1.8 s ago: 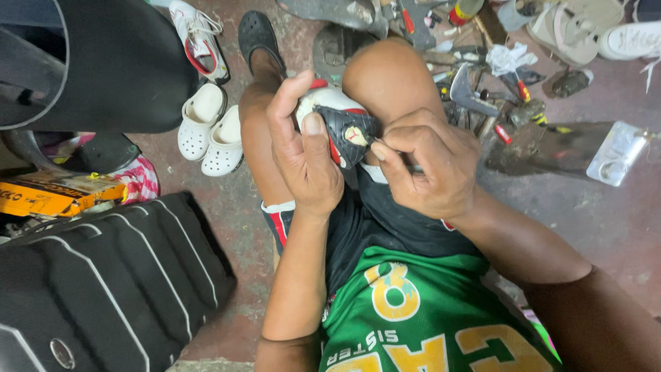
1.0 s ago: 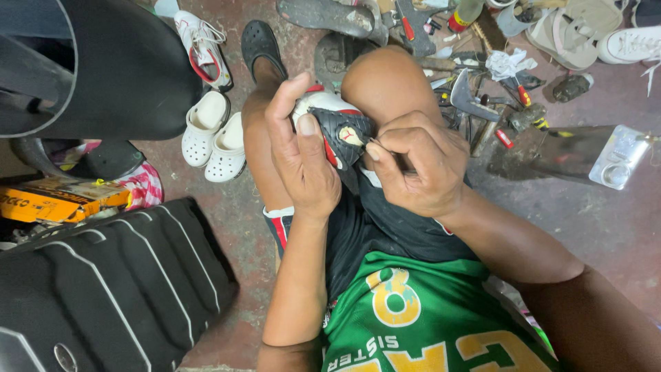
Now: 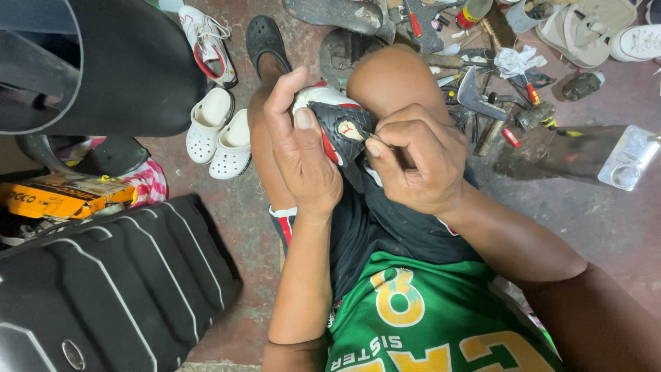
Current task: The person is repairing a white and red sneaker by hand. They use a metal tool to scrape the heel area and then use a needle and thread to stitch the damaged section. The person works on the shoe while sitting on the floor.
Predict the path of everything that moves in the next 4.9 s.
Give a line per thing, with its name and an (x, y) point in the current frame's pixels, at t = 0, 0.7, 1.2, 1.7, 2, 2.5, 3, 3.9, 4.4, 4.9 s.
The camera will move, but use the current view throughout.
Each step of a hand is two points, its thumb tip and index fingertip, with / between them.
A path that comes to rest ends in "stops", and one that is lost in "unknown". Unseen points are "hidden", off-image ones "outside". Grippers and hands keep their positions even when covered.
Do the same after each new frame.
white and red sneaker with black sole: (335, 124) (329, 124) (330, 122) (333, 122) (333, 122) (331, 121) (334, 123) (322, 127) (311, 159) (317, 156)
small metal razor blade: (372, 135) (362, 135) (365, 133) (365, 131) (368, 136) (365, 131) (365, 134) (353, 142) (331, 164) (344, 129)
left hand: (302, 114)/(302, 82) (294, 114)/(292, 82) (296, 114)/(295, 80) (302, 117)/(303, 85) (300, 115)/(299, 84) (301, 115)/(299, 82) (301, 116)/(299, 85) (287, 120)/(287, 86) (270, 144)/(278, 115) (272, 139)/(284, 111)
right hand: (367, 136)/(386, 136) (361, 137)/(378, 134) (365, 135)/(377, 133) (362, 134)/(377, 131) (371, 140)/(382, 136) (365, 137)/(378, 133) (366, 138)/(377, 134) (358, 149)/(369, 144) (343, 175)/(352, 169) (344, 144)/(354, 147)

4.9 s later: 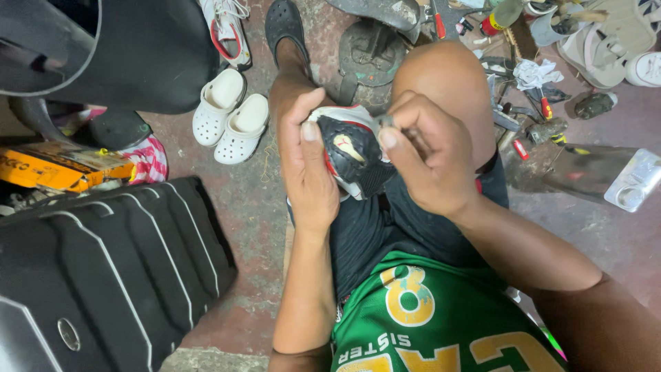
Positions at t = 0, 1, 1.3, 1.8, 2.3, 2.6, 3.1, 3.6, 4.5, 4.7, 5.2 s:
white and red sneaker with black sole: (351, 148) (354, 145) (356, 143) (350, 145) (346, 141) (342, 138) (341, 146) (346, 154) (356, 166) (353, 150) (370, 145)
small metal razor blade: (385, 122) (381, 134) (377, 137) (371, 148) (374, 136) (379, 109) (376, 123) (384, 126) (392, 126) (407, 128) (432, 106)
left hand: (308, 124)/(321, 97) (347, 165)/(337, 159) (353, 163)/(347, 154) (356, 181)/(346, 177) (369, 181)/(366, 181) (329, 217)/(322, 208) (328, 189)/(280, 138) (337, 162)/(293, 101) (336, 165)/(303, 100) (362, 169)/(312, 104) (390, 180)/(336, 138)
right hand: (384, 137)/(393, 142) (384, 145)/(389, 146) (380, 146)/(387, 150) (375, 147)/(386, 152) (378, 139)/(385, 141) (379, 122)/(389, 130) (379, 132)/(383, 136) (385, 139)/(389, 145) (395, 139)/(395, 142) (410, 139)/(407, 146) (440, 120)/(428, 117)

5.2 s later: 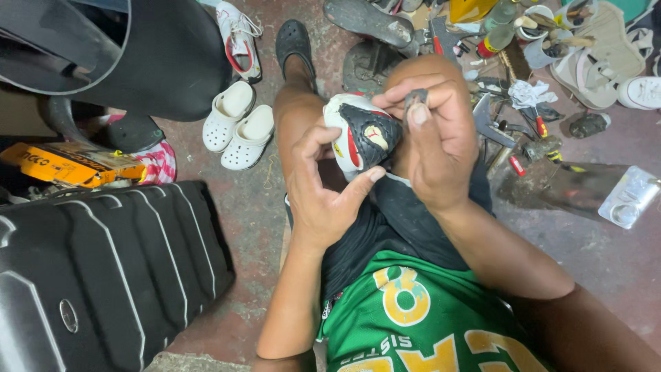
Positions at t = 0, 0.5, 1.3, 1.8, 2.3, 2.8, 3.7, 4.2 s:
white and red sneaker with black sole: (362, 134) (357, 136) (349, 143) (348, 146) (342, 138) (359, 171) (360, 157) (357, 136)
small metal razor blade: (416, 98) (394, 108) (389, 117) (379, 133) (411, 92) (411, 112) (384, 120) (381, 130)
left hand: (380, 171)/(331, 129) (354, 168)/(341, 163) (268, 167)/(296, 172) (318, 152)/(307, 138) (337, 168)/(285, 94) (291, 113)/(317, 88) (314, 112)/(336, 91) (331, 113)/(333, 89)
right hand: (423, 110)/(413, 109) (399, 118)/(391, 121) (397, 125)/(390, 132) (385, 139)/(379, 144) (420, 103)/(410, 106) (418, 120)/(414, 123) (387, 125)/(389, 131) (386, 131)/(396, 132)

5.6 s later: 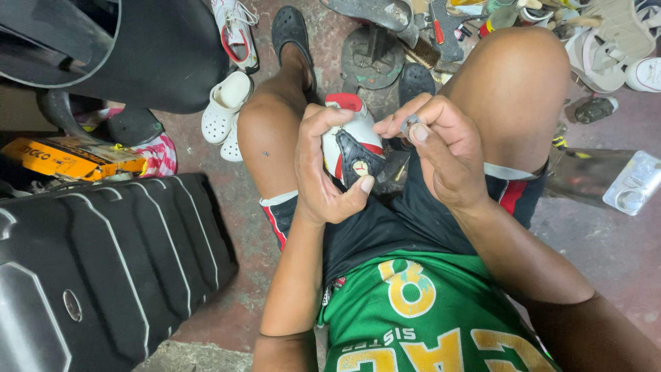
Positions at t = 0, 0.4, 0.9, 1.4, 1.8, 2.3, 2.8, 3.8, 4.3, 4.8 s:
white and red sneaker with black sole: (353, 145) (351, 145) (357, 138) (379, 133) (377, 125) (389, 133) (397, 130) (398, 125) (392, 126) (392, 127)
small metal razor blade: (410, 123) (408, 130) (405, 140) (412, 158) (417, 171) (423, 186) (438, 167) (436, 150) (441, 149) (443, 153)
left hand: (374, 177)/(344, 115) (374, 180)/(342, 112) (380, 188)/(359, 118) (396, 198)/(382, 113) (383, 167)/(360, 98) (386, 149)/(390, 116) (374, 142)/(379, 110) (413, 164)/(401, 121) (423, 163)/(408, 124) (425, 164)/(410, 127)
right hand: (416, 128)/(413, 132) (415, 133)/(411, 139) (412, 141)/(419, 139) (402, 156)/(411, 144) (413, 152)/(420, 147) (438, 191)/(432, 189) (444, 171)/(444, 169) (443, 155)/(453, 148) stops

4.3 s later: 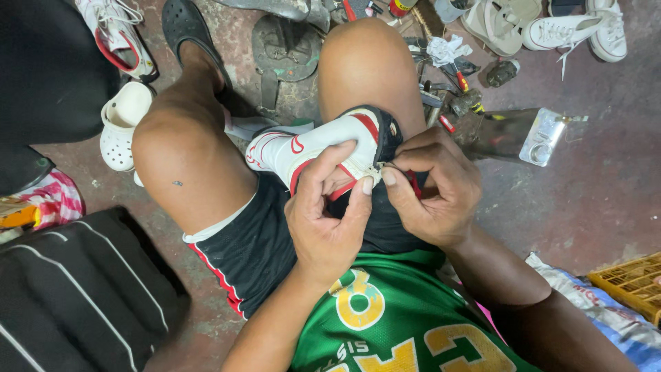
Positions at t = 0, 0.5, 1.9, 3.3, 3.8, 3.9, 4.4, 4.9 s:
left hand: (367, 181)/(343, 143) (369, 181)/(345, 145) (369, 178)/(350, 142) (371, 176)/(347, 135) (368, 173)/(341, 131) (366, 174)/(338, 139) (373, 174)/(352, 135) (368, 173)/(337, 130)

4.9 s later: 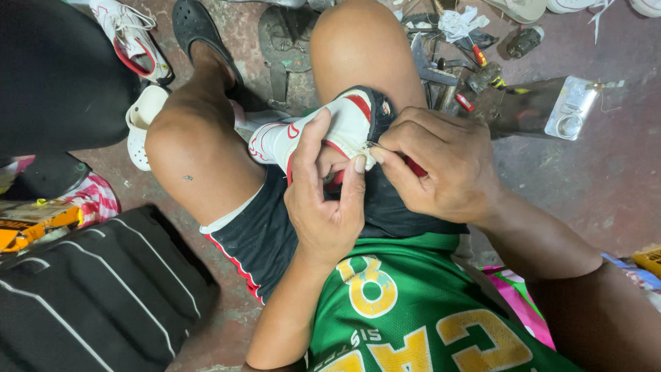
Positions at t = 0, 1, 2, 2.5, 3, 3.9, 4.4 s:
white and red sneaker with black sole: (320, 134) (314, 147) (292, 152) (299, 150) (312, 146) (305, 136) (300, 140)
small metal razor blade: (371, 145) (345, 85) (319, 120) (327, 119) (351, 107) (368, 165) (370, 166)
left hand: (356, 157)/(317, 116) (321, 175)/(309, 151) (302, 185)/(292, 180) (313, 184)/(302, 181) (323, 176)/(312, 174) (354, 170)/(340, 168) (359, 168)/(345, 170)
right hand: (376, 153)/(389, 149) (346, 97)/(342, 106) (317, 125)/(324, 130) (324, 122)/(331, 126) (344, 119)/(348, 114) (376, 173)/(379, 161) (379, 171)/(384, 165)

